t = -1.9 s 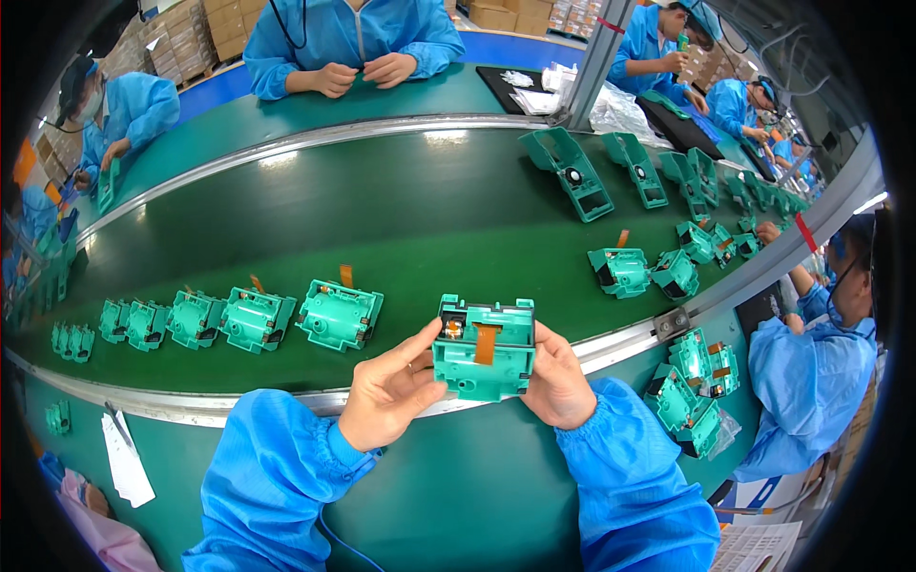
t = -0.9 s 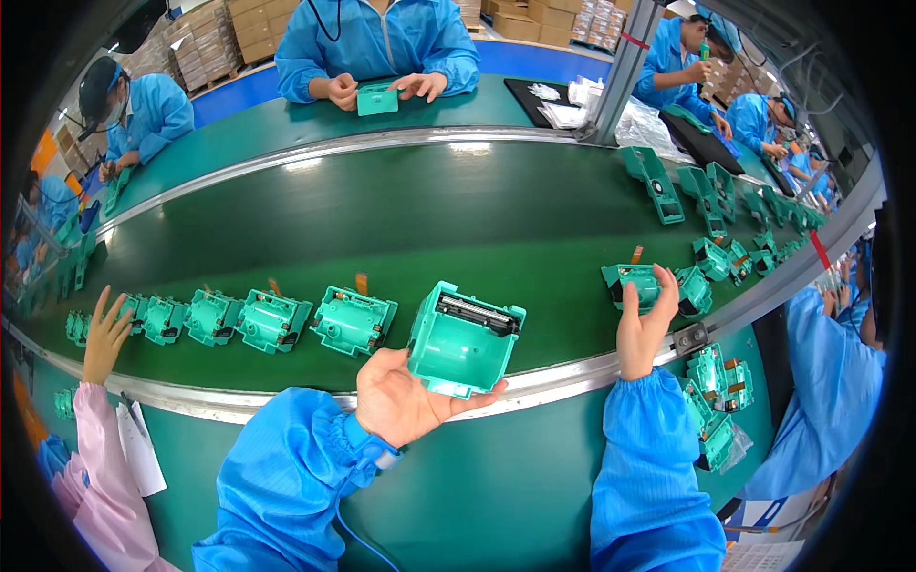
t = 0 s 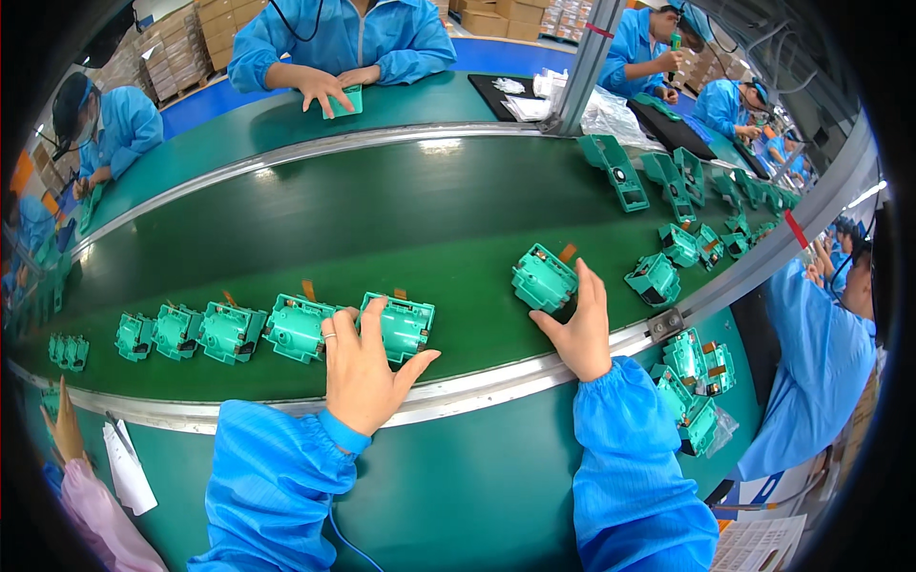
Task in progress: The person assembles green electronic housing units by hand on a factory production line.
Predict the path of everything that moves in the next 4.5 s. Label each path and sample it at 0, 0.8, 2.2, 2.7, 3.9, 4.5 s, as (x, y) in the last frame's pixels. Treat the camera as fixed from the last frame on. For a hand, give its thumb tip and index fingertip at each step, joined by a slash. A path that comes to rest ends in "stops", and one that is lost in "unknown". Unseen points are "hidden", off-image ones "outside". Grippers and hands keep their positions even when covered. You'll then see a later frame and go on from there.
green housing unit with orange ribbon cable: (396, 327) (349, 338) stops
green housing unit with orange ribbon cable: (545, 279) (467, 352) (476, 355) (463, 350) (471, 330) (422, 338)
green housing unit with orange ribbon cable: (653, 280) (653, 280) (653, 280) (653, 280) (653, 276) (615, 289)
left hand: (421, 357)/(380, 303) (421, 383)/(417, 307) (432, 398)/(426, 324) (455, 406)/(420, 311) (496, 363)/(475, 303) (474, 378)/(479, 339)
right hand: (542, 314)/(580, 261) (491, 391)/(505, 320) (517, 382)/(487, 328) (481, 389)/(472, 350) (629, 284)/(665, 247) (587, 308)/(643, 254)

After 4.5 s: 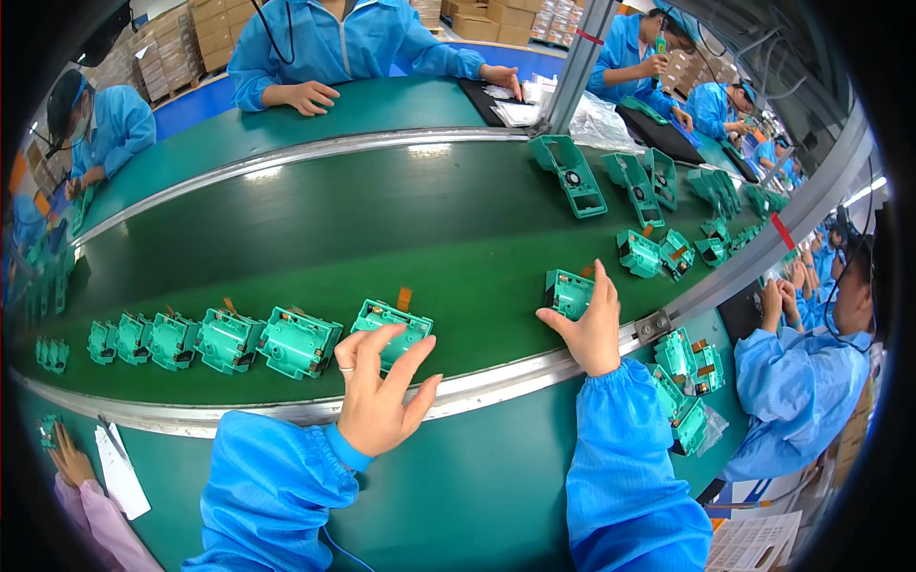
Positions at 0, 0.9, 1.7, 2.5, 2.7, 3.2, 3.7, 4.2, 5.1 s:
green housing unit with orange ribbon cable: (570, 295) (483, 355) (482, 343) (493, 347) (525, 347) (613, 332) (562, 339) (559, 334) (533, 323)
green housing unit with orange ribbon cable: (640, 253) (640, 253) (640, 253) (640, 253) (640, 253) (640, 253) (640, 253) (640, 253) (628, 273)
left hand: (426, 378)/(425, 340) (448, 392)/(439, 320) (447, 380)/(432, 306) (452, 391)/(443, 320) (476, 397)/(473, 333) (551, 389)/(558, 323) (509, 350)/(544, 331) (535, 359)/(522, 313) (538, 355)/(532, 302)
right hand: (548, 312)/(605, 259) (482, 389)/(514, 330) (526, 349)/(501, 312) (532, 344)/(503, 332) (558, 343)/(528, 331) (629, 338)/(596, 315) (584, 380)/(608, 324) (573, 368)/(599, 303) (631, 287)/(673, 247)

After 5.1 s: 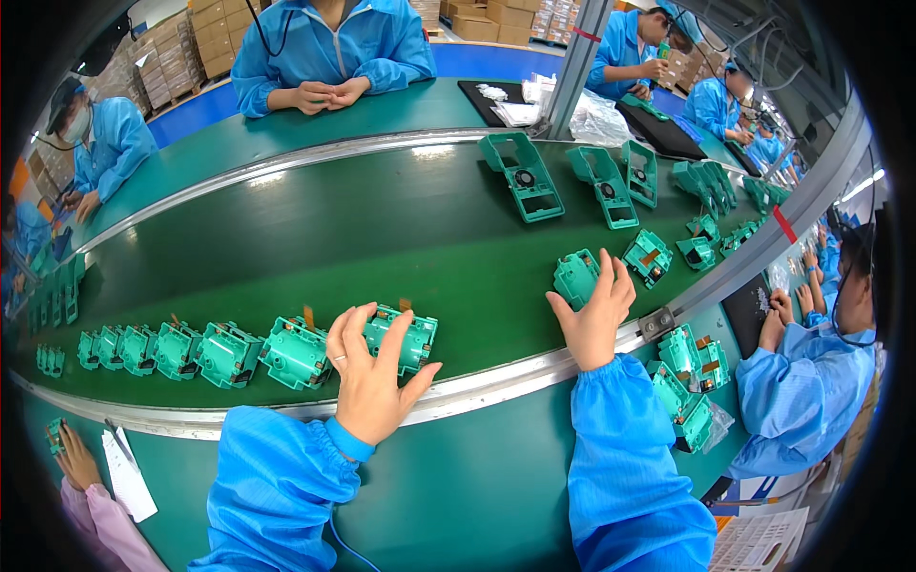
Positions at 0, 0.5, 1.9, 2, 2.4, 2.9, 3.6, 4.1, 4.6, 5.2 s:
green housing unit with orange ribbon cable: (578, 279) (510, 323) (479, 355) (484, 358) (500, 359) (497, 350) (502, 338) (495, 349) (505, 354) (479, 335)
left hand: (424, 368)/(404, 316) (452, 388)/(442, 336) (453, 389)/(440, 313) (458, 391)/(445, 315) (481, 394)/(470, 316) (485, 382)/(469, 306) (498, 362)/(472, 302) (444, 329)/(508, 327) (458, 353)/(496, 324) (502, 363)/(488, 311)
right hand: (559, 297)/(607, 253) (510, 364)/(541, 291) (535, 349)/(503, 323) (540, 344)/(505, 328) (560, 331)/(514, 323) (561, 339)/(524, 322) (563, 356)/(542, 312) (537, 399)/(574, 313) (542, 399)/(574, 315) (619, 283)/(653, 250)

